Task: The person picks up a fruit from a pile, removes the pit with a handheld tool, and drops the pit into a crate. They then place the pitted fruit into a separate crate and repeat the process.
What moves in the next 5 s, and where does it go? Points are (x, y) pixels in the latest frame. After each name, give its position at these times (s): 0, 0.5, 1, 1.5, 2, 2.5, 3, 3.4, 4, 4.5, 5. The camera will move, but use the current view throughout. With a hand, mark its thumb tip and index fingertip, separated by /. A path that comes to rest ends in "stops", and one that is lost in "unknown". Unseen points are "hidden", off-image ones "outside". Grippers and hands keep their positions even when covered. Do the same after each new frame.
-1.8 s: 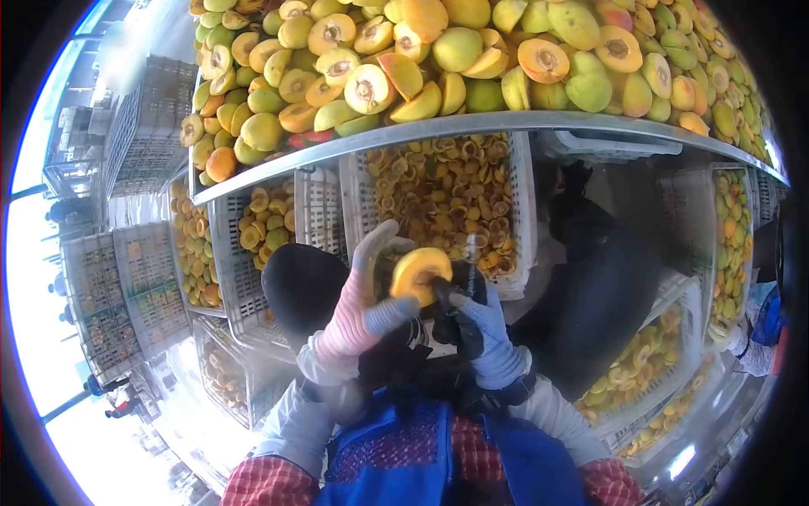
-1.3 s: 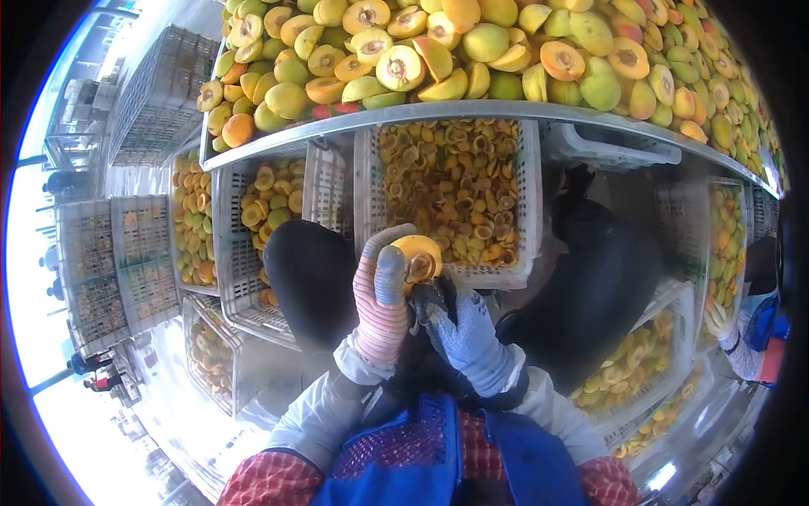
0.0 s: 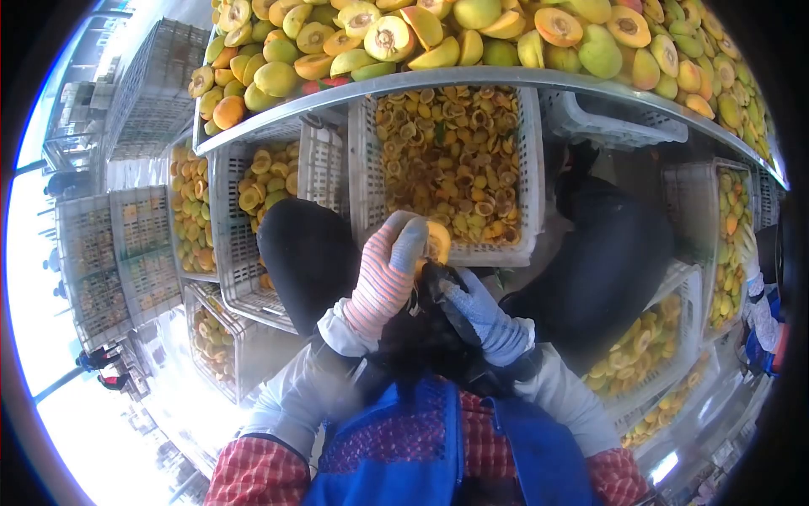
metal loop pitting tool: (427, 263) (421, 272) (430, 272) (434, 276) (436, 273) (430, 277) (457, 248) (444, 235) (489, 189) (419, 223) (441, 218)
yellow peach half: (431, 244) (421, 248) (427, 249) (431, 252) (435, 252) (430, 259) (382, 245) hidden hidden hidden hidden
pale yellow peach half: (389, 38) (389, 38) (389, 38) (389, 38) (389, 38) (389, 38) (389, 38) (389, 38) (367, 83) (408, 204) (408, 241)
peach pit: hidden hidden hidden hidden hidden hidden (458, 238) (445, 227) (484, 188) (488, 211) hidden
left hand: (419, 226)/(429, 227) (429, 237)/(435, 231) (436, 232)/(439, 229) (438, 239)/(442, 232) (448, 249)/(448, 235) (431, 240)/(446, 253) (341, 216)/(382, 219) (254, 180)/(241, 166) (380, 91)/(377, 70) (393, 192)/(403, 182) (416, 226)/(414, 216)
right hand: (431, 280)/(425, 274) (430, 285)/(419, 278) (435, 289)/(424, 298) (441, 286)/(427, 313) (444, 271)/(446, 309) (439, 277)/(440, 316) (467, 252)/(453, 283) (449, 248)/(419, 267) (482, 205)/(439, 218) (432, 252)/(420, 231) (424, 260)/(442, 247)

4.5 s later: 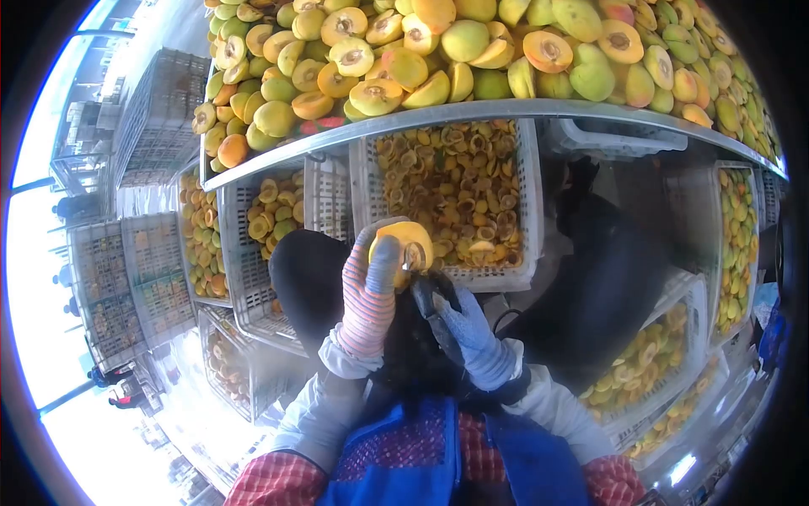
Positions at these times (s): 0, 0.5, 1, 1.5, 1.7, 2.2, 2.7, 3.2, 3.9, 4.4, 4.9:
metal loop pitting tool: (416, 263) (436, 258) (417, 287) (419, 300) (422, 296) (430, 303) (432, 307) (433, 311) (430, 273) (445, 221) (437, 250)
pale yellow peach half: (403, 250) (406, 282) (410, 278) (411, 289) (413, 287) (428, 289) (434, 289) (400, 290) hidden hidden hidden
yellow peach half: (375, 96) (375, 96) (375, 96) (375, 96) (375, 96) (375, 96) (375, 96) (375, 96) (375, 96) (416, 179) (406, 267)
peach pit: hidden hidden hidden hidden hidden hidden (427, 302) (433, 299) (426, 266) (442, 212) hidden
left hand: (388, 241)/(399, 228) (412, 269)/(411, 258) (374, 266)/(402, 251) (386, 279)/(407, 263) (384, 279)/(406, 259) (415, 268)/(436, 267) (414, 261)/(446, 274) (382, 256)/(422, 267) (346, 114)/(324, 108) (425, 179)/(404, 151) (411, 266)/(398, 244)
right hand: (428, 292)/(417, 269) (422, 298)/(438, 285) (420, 323)/(429, 293) (419, 335)/(426, 301) (423, 334)/(428, 297) (438, 324)/(426, 310) (455, 305)/(436, 349) (450, 305)/(439, 346) (443, 277)/(429, 311) (450, 243)/(427, 268) (417, 283)/(429, 267)

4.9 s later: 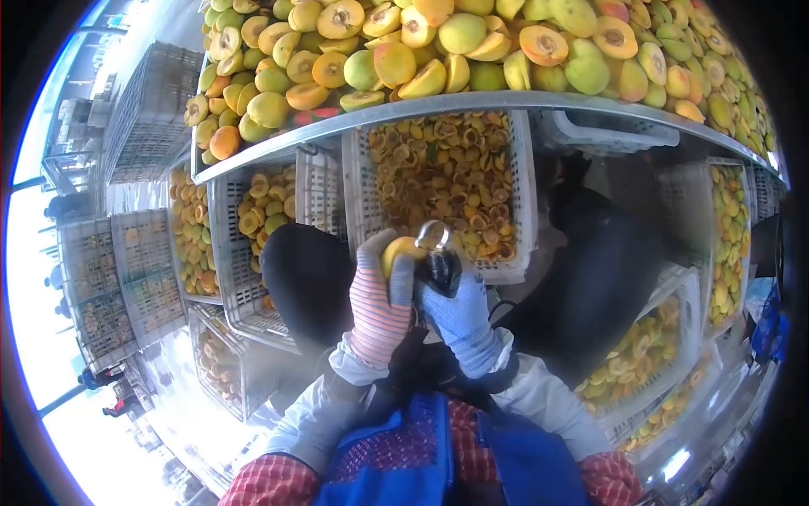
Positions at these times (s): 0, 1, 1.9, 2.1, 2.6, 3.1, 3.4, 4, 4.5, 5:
metal loop pitting tool: (434, 239) (417, 282) (424, 299) (431, 302) (439, 307) (441, 307) (439, 301) (452, 280) (450, 246) (460, 229)
yellow peach half: (402, 257) (408, 267) (417, 281) (426, 278) (440, 282) (446, 284) (448, 278) (271, 273) hidden hidden
left hand: (408, 255)/(394, 233) (386, 264)/(394, 244) (416, 267)/(424, 266) (426, 267)/(435, 264) (437, 261)/(456, 270) (435, 264)/(456, 267) (433, 255)/(460, 262) (255, 264)/(262, 252) (320, 83)/(290, 76) (335, 108)/(313, 87)
right hand: (413, 273)/(425, 257) (421, 315)/(415, 289) (430, 330)/(415, 320) (441, 315)/(419, 350) (456, 305)/(445, 349) (460, 306)/(448, 347) (460, 301)/(448, 341) (458, 273)/(448, 298) (454, 252)/(435, 279) (459, 250)/(436, 259)

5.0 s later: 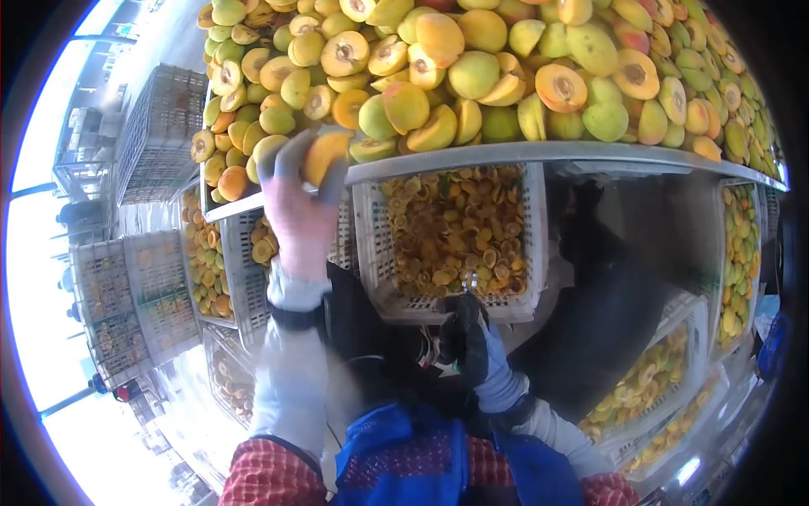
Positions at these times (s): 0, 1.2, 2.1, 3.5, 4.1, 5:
metal loop pitting tool: (469, 286) (433, 337) (438, 322) (429, 327) (432, 337) (436, 363)
orange peach half: (325, 157) (434, 327) hidden hidden hidden hidden
yellow-green peach half: (268, 151) (268, 151) (268, 151) (419, 315) (427, 326) (438, 336)
left hand: (341, 166)/(317, 143) (429, 315)/(446, 305) (253, 266)/(232, 256) (392, 317)/(412, 302) (411, 322)/(423, 310) (432, 332)/(448, 319)
right hand: (467, 309)/(445, 313) (441, 360)/(428, 347) (450, 324)/(435, 360) (425, 364)/(433, 339) (425, 372)/(427, 345) (445, 363)/(442, 402)

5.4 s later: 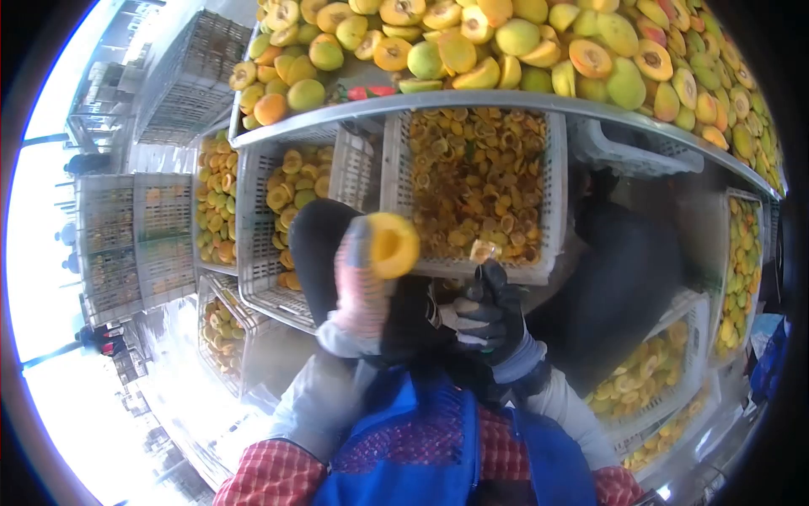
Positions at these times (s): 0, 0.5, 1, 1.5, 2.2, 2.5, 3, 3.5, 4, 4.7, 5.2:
metal loop pitting tool: (483, 259) (483, 236) (474, 218) (443, 223) (452, 252) (467, 250) (468, 264) (465, 274) stops
yellow-green peach half: (306, 96) (308, 89) (333, 137) (438, 207) (447, 236) (467, 233) (462, 250) (460, 252) (464, 253) (466, 256) (465, 262)
peach pit: (484, 252) (486, 231) (478, 213) hidden hidden hidden hidden hidden hidden hidden hidden
left hand: (353, 226)/(378, 223) (320, 89)/(289, 90) (339, 154)/(328, 118) (421, 215)/(434, 175) (448, 248)/(440, 201) (466, 214)/(472, 208) (462, 234)/(474, 220) (478, 237)/(475, 237) (476, 237)/(476, 233) (483, 250)/(482, 247) (465, 238)/(480, 250)
right hand: (495, 267)/(481, 297) (485, 246)/(466, 274) (483, 231)/(453, 259) (448, 255)/(433, 241) (449, 291)/(441, 269) (464, 286)/(456, 254) (474, 284)/(457, 311) (463, 295)/(448, 310) (464, 292)/(452, 313) (470, 281)/(461, 313) (468, 279)/(466, 312)

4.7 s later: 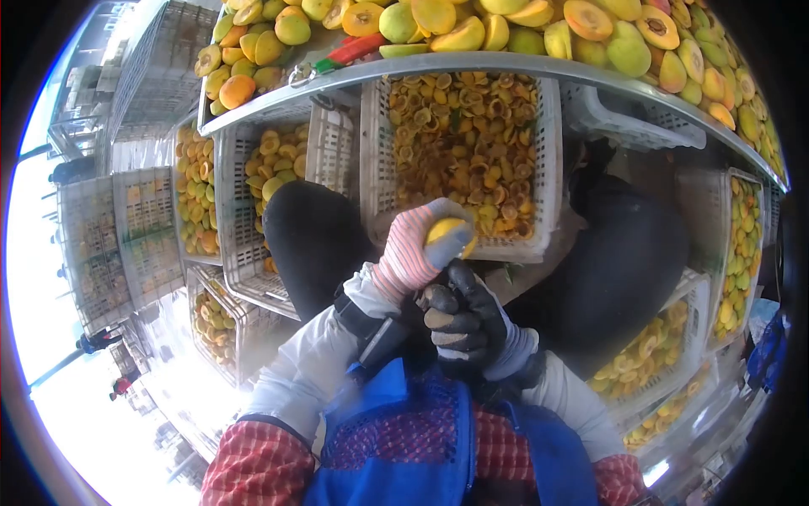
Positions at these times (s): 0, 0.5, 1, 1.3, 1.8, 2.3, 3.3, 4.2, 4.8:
metal loop pitting tool: (454, 262) (446, 263) (479, 255) (474, 247) (476, 219) (502, 208) (478, 213) (498, 234) (439, 264)
yellow-green peach half: (451, 238) (449, 246) (427, 234) (246, 233) hidden hidden hidden hidden hidden
blushed yellow peach half: (434, 14) (434, 14) (434, 14) (434, 14) (434, 14) (337, 30) (428, 244) (443, 251) (443, 252)
left hand: (469, 232)/(469, 227) (448, 220)/(467, 231) (412, 196)/(446, 213) (237, 216)/(242, 203) (423, 8)/outside (357, 45)/(341, 9) (427, 234)/(437, 210) (428, 229)/(448, 223) (427, 225)/(447, 229)
right hand: (456, 267)/(447, 304) (454, 266)/(451, 306) (492, 261)/(474, 297) (477, 256)/(467, 299) (477, 230)/(456, 259) (501, 219)/(476, 245) (463, 266)/(464, 229) (468, 276)/(483, 254) (436, 304)/(436, 284)

